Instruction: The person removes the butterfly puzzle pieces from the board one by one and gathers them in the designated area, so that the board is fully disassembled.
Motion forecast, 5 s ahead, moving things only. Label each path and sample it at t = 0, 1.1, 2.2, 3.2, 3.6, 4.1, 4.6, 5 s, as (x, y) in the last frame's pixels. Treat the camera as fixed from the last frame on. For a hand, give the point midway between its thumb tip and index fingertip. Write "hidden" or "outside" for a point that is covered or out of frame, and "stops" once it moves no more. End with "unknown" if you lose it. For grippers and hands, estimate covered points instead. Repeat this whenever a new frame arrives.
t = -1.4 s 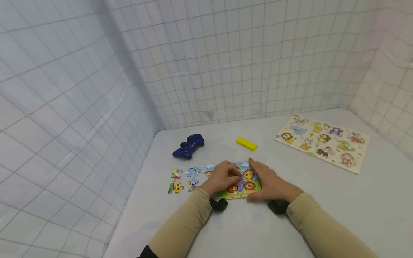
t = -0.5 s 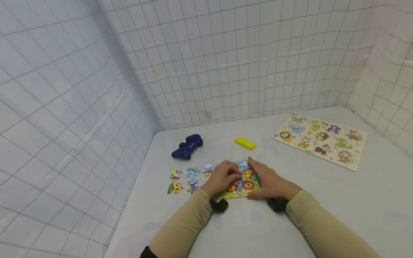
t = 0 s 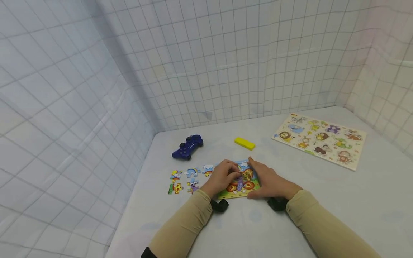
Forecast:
yellow spotted wing puzzle piece: (247, 175) (208, 181) (210, 182) hidden hidden hidden hidden hidden
left hand: (233, 173) (195, 181) (201, 179) (218, 187) (221, 189) stops

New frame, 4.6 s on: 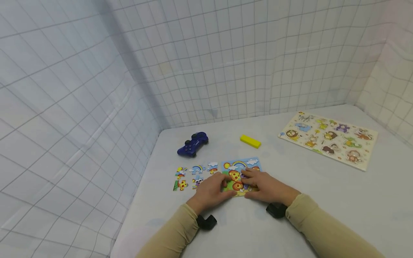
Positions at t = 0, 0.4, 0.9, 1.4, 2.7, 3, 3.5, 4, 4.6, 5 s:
green corner puzzle piece with orange wing: (232, 188) (231, 187) (230, 187) (228, 186) (183, 194) (182, 198) (180, 200) stops
left hand: (227, 186) (227, 185) (227, 184) (227, 183) (176, 187) (176, 190) (173, 190) stops

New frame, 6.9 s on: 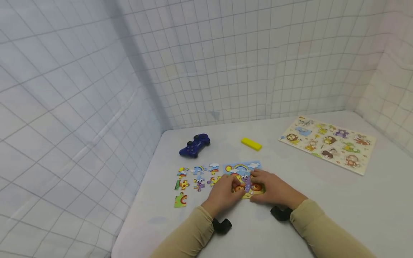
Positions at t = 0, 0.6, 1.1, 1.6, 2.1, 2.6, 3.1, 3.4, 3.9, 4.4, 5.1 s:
purple butterfly tail puzzle piece: (246, 191) (246, 191) (246, 190) (245, 187) (225, 187) (200, 196) stops
left hand: (235, 188) (235, 188) (237, 186) (236, 185) (215, 184) (189, 194) stops

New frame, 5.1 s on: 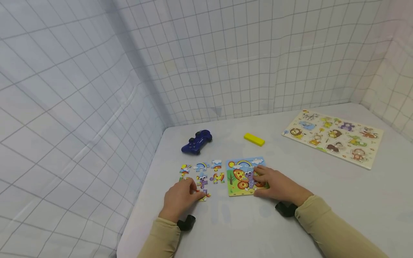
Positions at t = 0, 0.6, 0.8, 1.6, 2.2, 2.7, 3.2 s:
left hand: (194, 194) (210, 183) (233, 183) (249, 183) stops
right hand: (246, 185) (247, 185) (247, 186) (249, 178) stops

